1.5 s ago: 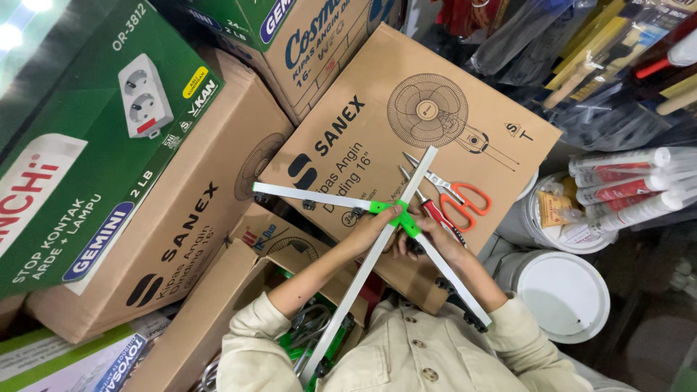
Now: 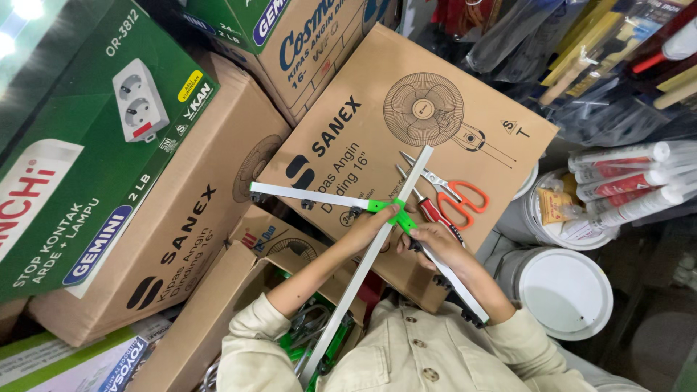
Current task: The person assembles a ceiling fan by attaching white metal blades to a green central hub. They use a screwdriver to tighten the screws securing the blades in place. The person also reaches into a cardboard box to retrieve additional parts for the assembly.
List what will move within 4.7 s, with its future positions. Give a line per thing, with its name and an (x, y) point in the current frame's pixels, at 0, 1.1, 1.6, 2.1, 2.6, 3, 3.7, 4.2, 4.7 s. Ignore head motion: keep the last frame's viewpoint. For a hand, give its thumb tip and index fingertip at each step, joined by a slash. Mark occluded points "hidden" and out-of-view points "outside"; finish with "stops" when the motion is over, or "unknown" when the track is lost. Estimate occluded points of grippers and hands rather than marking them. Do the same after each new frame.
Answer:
metal antenna frame with green hub: (396, 210) (400, 203) (399, 203) (398, 200) (398, 192) (400, 192) (398, 197) (390, 199) (390, 199)
left hand: (394, 208)/(409, 212) (400, 209)/(404, 224) (399, 209)/(403, 223) (388, 234)/(394, 227) (384, 225)/(388, 219) (387, 224)/(392, 211) (373, 266)/(373, 239) (385, 381)/(385, 350) outside
right hand: (413, 230)/(409, 246) (417, 221)/(413, 236) (417, 222)/(413, 237) (416, 217)/(409, 230) (419, 220)/(413, 204) (411, 234)/(418, 197) (413, 291)/(415, 256) outside/(427, 374) outside

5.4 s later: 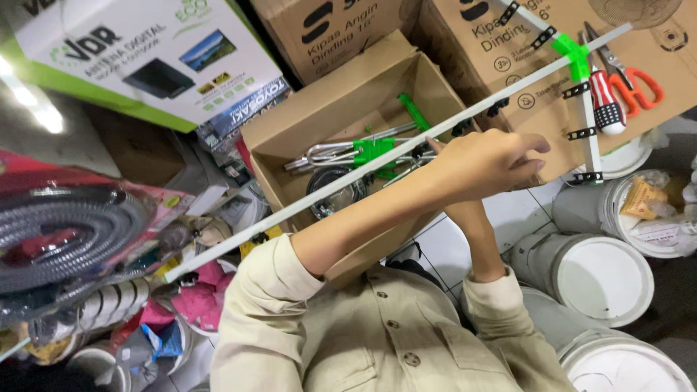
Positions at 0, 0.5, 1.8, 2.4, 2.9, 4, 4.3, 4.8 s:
metal antenna frame with green hub: (574, 52) (574, 52) (574, 52) (574, 52) (574, 52) (566, 69) (536, 81) (530, 100)
small metal screw: hidden hidden hidden hidden hidden (572, 181) (604, 162) (576, 119)
left hand: (540, 166)/(545, 148) (370, 162)/(367, 159) (349, 171)/(367, 153) (344, 159)/(365, 137) (345, 159)/(364, 137) (491, 105)/(482, 94) (496, 93)/(490, 94) (525, 98)/(527, 107)
right hand: (419, 176)/(431, 139) (420, 175)/(423, 162) (399, 195)/(405, 195) (397, 191)/(401, 191) (401, 196)/(398, 192) (578, 194)/(581, 185) (611, 172)/(616, 164) (584, 124)/(590, 117)

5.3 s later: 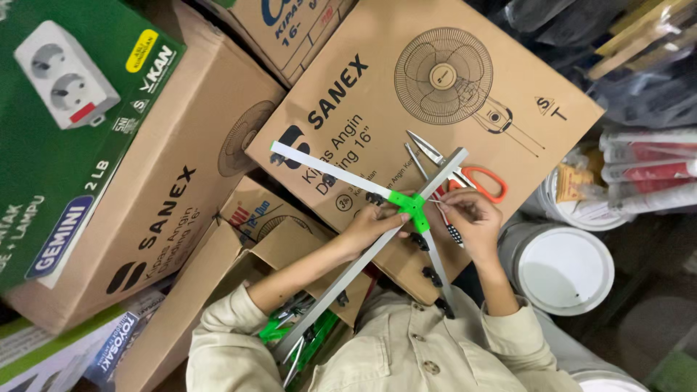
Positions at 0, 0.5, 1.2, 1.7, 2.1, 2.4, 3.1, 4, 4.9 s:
small metal screw: (435, 201) (425, 206) (421, 207) (415, 204) hidden hidden hidden hidden hidden
right hand: (445, 207)/(450, 202) (438, 212)/(439, 203) (430, 212)/(430, 204) (422, 213)/(423, 200) (424, 211)/(422, 202) (421, 211)/(423, 202) (421, 209)/(421, 201) (415, 211)/(425, 197) (427, 211)/(419, 201)

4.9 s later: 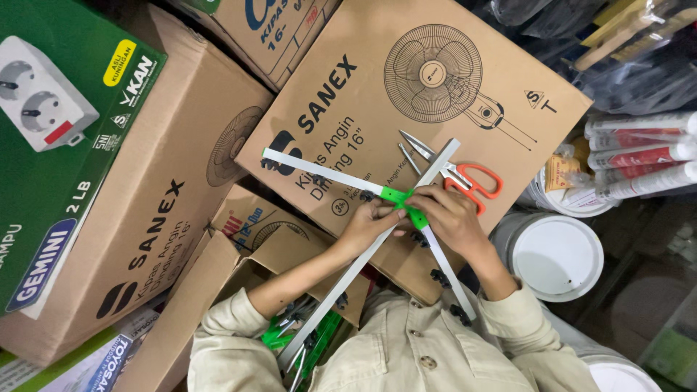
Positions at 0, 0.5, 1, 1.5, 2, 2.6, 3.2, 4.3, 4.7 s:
right hand: (422, 207)/(414, 198) (416, 204)/(415, 193) (417, 206)/(411, 196) (415, 200)/(413, 193) (413, 200)/(413, 193) (415, 198)/(415, 189) (408, 200)/(419, 198) (418, 204)/(417, 194) (419, 206)/(419, 199)

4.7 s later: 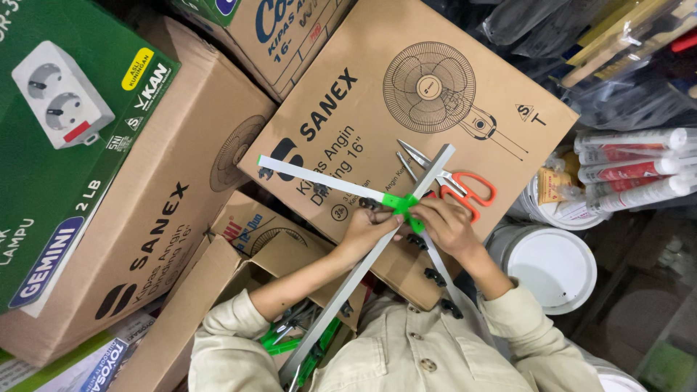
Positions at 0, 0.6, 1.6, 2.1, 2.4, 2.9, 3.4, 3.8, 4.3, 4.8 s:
left hand: (400, 218)/(406, 211) (398, 214)/(402, 211) (396, 215)/(400, 210) (396, 217)/(401, 209) (395, 216)/(400, 208) (386, 201)/(398, 202) (387, 201)/(401, 204) (389, 203)/(400, 206) stops
right hand: (417, 213)/(417, 206) (413, 208)/(411, 201) (412, 209)/(412, 199) (412, 207)/(411, 202) (410, 208)/(411, 201) (420, 204)/(402, 188) (413, 200)/(401, 188) (409, 199)/(403, 191) (401, 203)/(397, 198) (403, 200)/(402, 193)

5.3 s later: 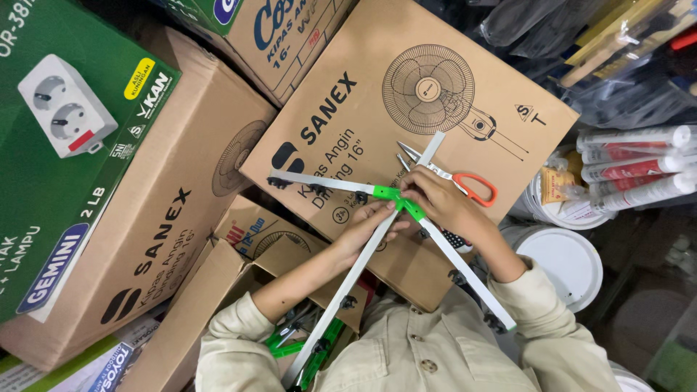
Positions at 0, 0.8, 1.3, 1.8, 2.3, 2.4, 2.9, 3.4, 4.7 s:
metal antenna frame with green hub: (399, 200) (399, 203) (399, 207) (401, 183) (403, 182) (402, 182) (404, 181) (406, 185) (395, 146)
left hand: (389, 206)/(400, 206) (393, 209)/(403, 210) (390, 211)/(403, 212) (391, 185)/(404, 197) (391, 178)/(404, 192) (391, 177)/(399, 194) (392, 180)/(404, 199) (396, 181)/(409, 205) (377, 177)/(393, 160)
right hand: (405, 197)/(405, 189) (404, 205)/(412, 197) (405, 207)/(400, 196) (414, 179)/(404, 172) (412, 178)/(399, 171) (408, 175)/(399, 170) (429, 184)/(399, 171) (427, 189)/(406, 171) (407, 147)/(392, 114)

